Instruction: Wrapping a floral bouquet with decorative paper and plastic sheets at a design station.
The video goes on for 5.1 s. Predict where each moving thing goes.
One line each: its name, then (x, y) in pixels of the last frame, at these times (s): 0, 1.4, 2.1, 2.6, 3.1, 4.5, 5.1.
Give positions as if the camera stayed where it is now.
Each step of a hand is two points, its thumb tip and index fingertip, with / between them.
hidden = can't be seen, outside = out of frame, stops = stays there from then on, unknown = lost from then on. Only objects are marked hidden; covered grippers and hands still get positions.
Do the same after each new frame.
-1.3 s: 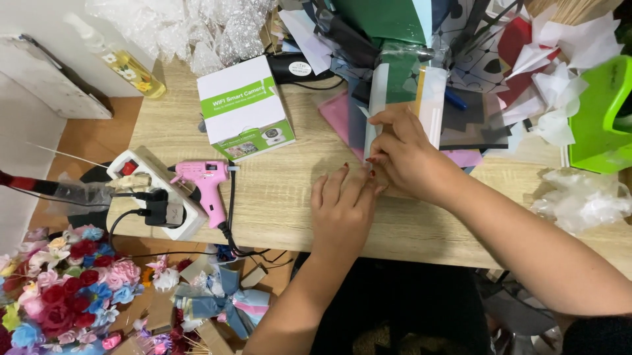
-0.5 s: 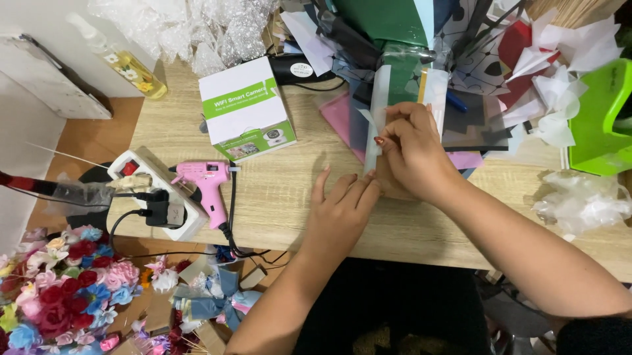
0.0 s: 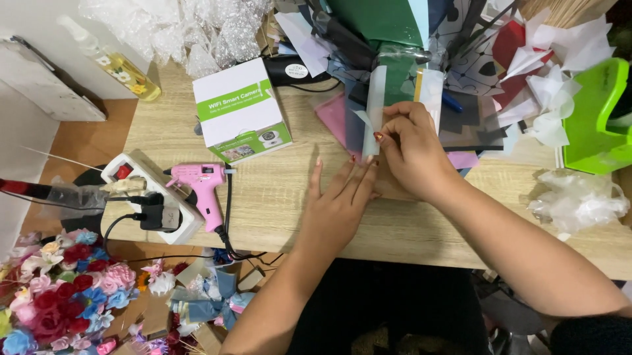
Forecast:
small white tape backing strip: hidden hidden hidden hidden hidden (570, 194) (550, 207)
left hand: (377, 192)/(375, 166) (376, 190)/(370, 157) (373, 191)/(371, 159) (372, 193)/(370, 162) (380, 191)/(375, 159) (574, 187)/(580, 179) (549, 187)/(547, 185)
right hand: (380, 134)/(385, 140) (383, 127)/(386, 137) (393, 126)/(391, 134) (398, 114)/(391, 122) (380, 152)/(383, 121) (576, 200)/(577, 173) (567, 199)/(571, 192)

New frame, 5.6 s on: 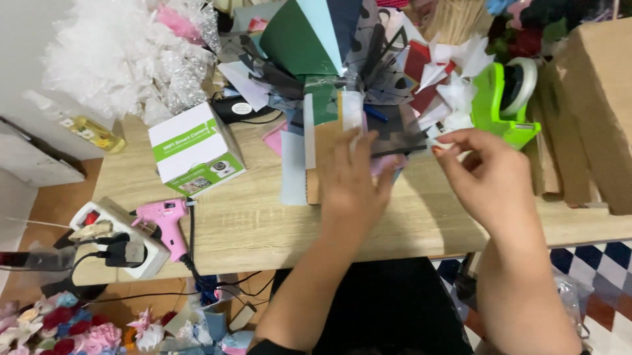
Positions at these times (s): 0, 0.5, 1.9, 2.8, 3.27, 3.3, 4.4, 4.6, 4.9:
wrapped flower bouquet with cardboard base: (329, 95) (326, 93) (297, 77) (297, 59) (308, 69) (308, 70) (311, 98) (318, 104) (319, 104)
light blue paper sheet: (293, 168) hidden (259, 139) (284, 129) (299, 161) (299, 161) (320, 173) stops
left hand: (393, 161)/(372, 136) (322, 128)/(309, 131) (311, 122)/(289, 116) (298, 123)/(280, 97) (306, 133)/(290, 110) (306, 134)/(288, 113) (333, 135)/(325, 129) (339, 136)/(336, 131) (337, 133)/(336, 130)
right hand: (441, 152)/(439, 142) (331, 130)/(362, 111) (341, 139)/(348, 96) (340, 155)/(347, 96) (375, 158)/(347, 135) (379, 159)/(347, 139) (354, 156)/(348, 117) (351, 152)/(353, 109) (350, 140)/(342, 113)

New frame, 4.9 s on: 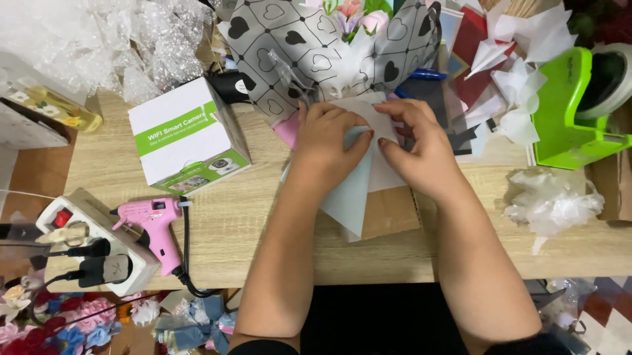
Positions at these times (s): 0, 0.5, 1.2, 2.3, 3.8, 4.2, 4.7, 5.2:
light blue paper sheet: (346, 185) (346, 186) (351, 182) (342, 175) (372, 150) (311, 142) (309, 147) (327, 186)
left hand: (369, 133)/(366, 128) (366, 132)/(364, 128) (364, 135)/(352, 124) (346, 131)/(345, 127) (410, 186)/(409, 197) (358, 170)/(342, 156) (349, 169)/(358, 177) (352, 145)/(344, 121)
right hand: (385, 143)/(378, 108) (381, 142)/(374, 120) (383, 139)/(374, 110) (374, 143)/(370, 110) (369, 127)/(364, 120) (376, 136)/(366, 117) (363, 124)/(359, 121) (376, 140)/(370, 116)

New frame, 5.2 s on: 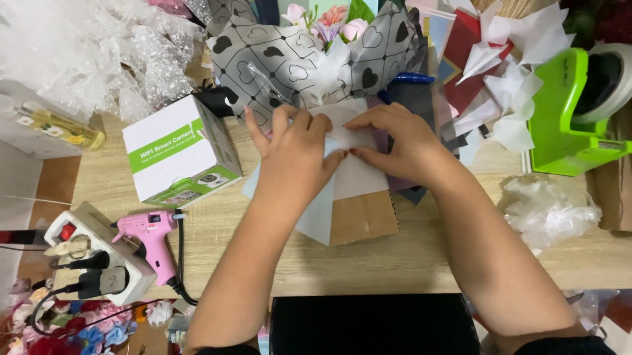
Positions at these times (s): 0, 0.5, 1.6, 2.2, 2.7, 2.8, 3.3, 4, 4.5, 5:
light blue paper sheet: (312, 197) (315, 196) (315, 207) (298, 195) (290, 194) (289, 195) (297, 202) (252, 196) stops
left hand: (337, 155)/(327, 133) (331, 148)/(323, 143) (314, 148)/(309, 140) (293, 139)/(288, 130) (268, 145)/(264, 135) (264, 146)/(259, 135) (252, 150)/(255, 136) (325, 170)/(310, 138) (335, 167)/(332, 137) (337, 168)/(320, 131)
right hand: (358, 151)/(351, 128) (355, 151)/(349, 129) (328, 138)/(328, 137) (329, 158)/(327, 132) (333, 158)/(328, 128) (333, 158)/(329, 128) (342, 148)/(334, 128) (358, 150)/(378, 135) (356, 151)/(353, 132) (351, 141)/(341, 123)

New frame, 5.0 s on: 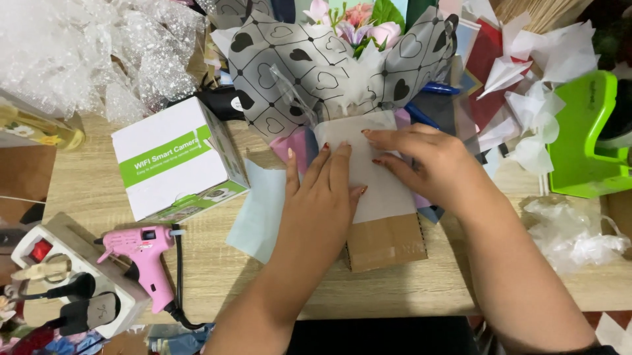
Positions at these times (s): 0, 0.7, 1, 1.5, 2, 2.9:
left hand: (362, 188)/(346, 148) (360, 187)/(339, 151) (359, 190)/(337, 154) stops
right hand: (379, 160)/(371, 141) (373, 160)/(362, 124) (368, 162)/(358, 128) (368, 155)/(360, 133) (351, 160)/(351, 142) (350, 160)/(343, 133)

